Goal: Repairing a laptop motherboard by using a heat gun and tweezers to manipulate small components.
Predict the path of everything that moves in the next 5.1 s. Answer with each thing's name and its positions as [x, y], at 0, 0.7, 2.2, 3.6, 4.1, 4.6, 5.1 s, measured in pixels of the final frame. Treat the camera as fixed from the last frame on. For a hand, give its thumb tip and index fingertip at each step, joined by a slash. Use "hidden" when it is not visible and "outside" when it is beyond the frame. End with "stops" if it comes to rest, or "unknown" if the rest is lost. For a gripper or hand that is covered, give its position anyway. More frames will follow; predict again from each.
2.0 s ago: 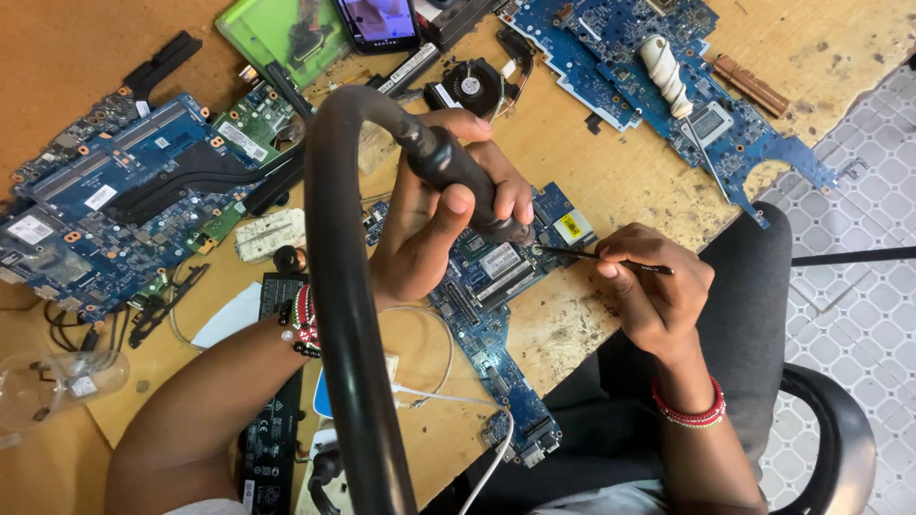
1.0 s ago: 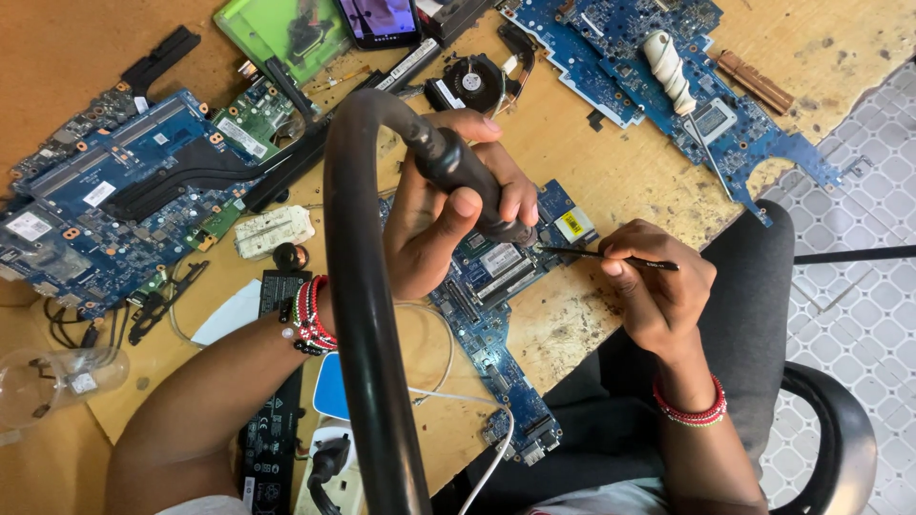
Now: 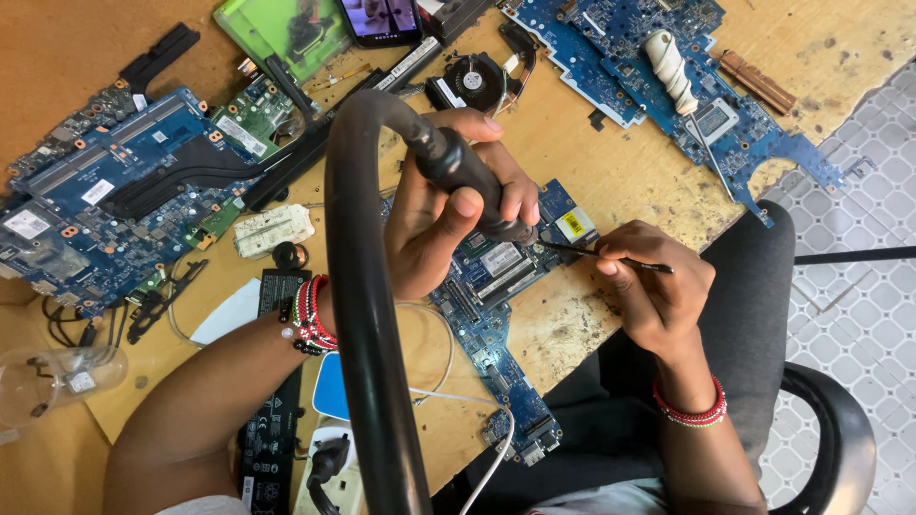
black heat gun with hose: [464, 175] [462, 174] [465, 173] [468, 177] [453, 179] [481, 183] [458, 167]
black tweezers: [604, 256] [604, 257] [606, 259] [617, 261] [589, 248] [576, 235] [577, 231]
left hand: [473, 200]/[496, 143] [473, 202]/[495, 139] [475, 203]/[494, 139] [481, 203]/[501, 139] [463, 192]/[471, 177] [486, 171]/[493, 144] [473, 169]/[475, 150]
right hand: [605, 260]/[606, 257] [607, 262]/[606, 258] [608, 266]/[606, 262] [616, 266]/[618, 262] [590, 248]/[591, 246] [581, 232]/[581, 231] [583, 227]/[583, 226]

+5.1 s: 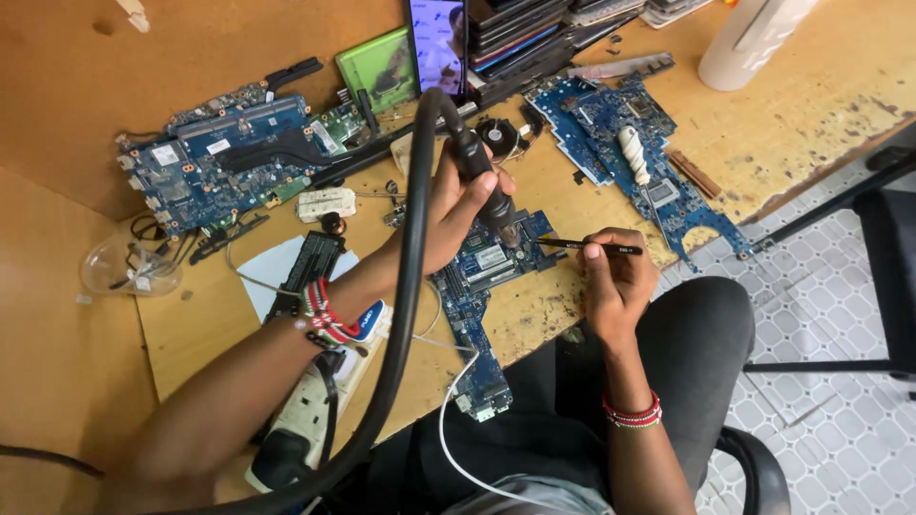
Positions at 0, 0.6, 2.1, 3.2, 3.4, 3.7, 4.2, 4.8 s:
black heat gun with hose: [478, 172] [478, 179] [522, 253] [546, 243] stops
black tweezers: [588, 246] [594, 243] [659, 218] [648, 249] [647, 249] [644, 256] stops
left hand: [493, 176]/[498, 156] [490, 187]/[496, 171] [547, 270]/[532, 229] [577, 247]/[552, 228] [578, 250]/[556, 228] [584, 247]/[560, 224] [584, 248]/[559, 225] [583, 252]/[556, 231]
right hand: [595, 243]/[595, 242] [599, 240]/[600, 241] [647, 216]/[647, 218] [650, 253]/[653, 254] [649, 258]/[653, 256] [650, 256]/[650, 262] stops

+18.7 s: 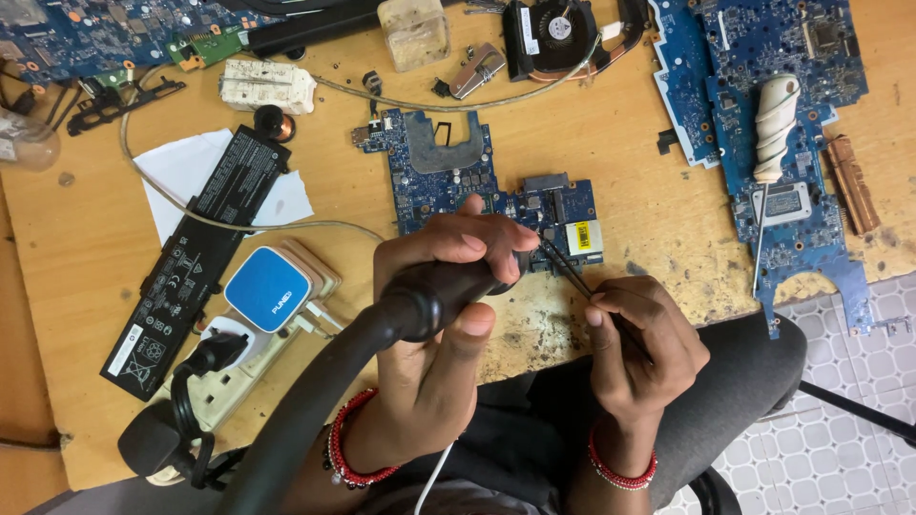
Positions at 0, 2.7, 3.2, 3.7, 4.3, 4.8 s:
black heat gun with hose: [441, 289] [443, 325] [444, 327] [435, 330] [429, 332] [420, 331]
black tweezers: [594, 298] hidden [783, 340] [680, 260] [665, 255] [648, 266]
left hand: [478, 315]/[473, 258] [474, 355]/[470, 296] [474, 354]/[472, 300] [466, 359]/[463, 300] [461, 361]/[460, 301] [454, 363]/[454, 297]

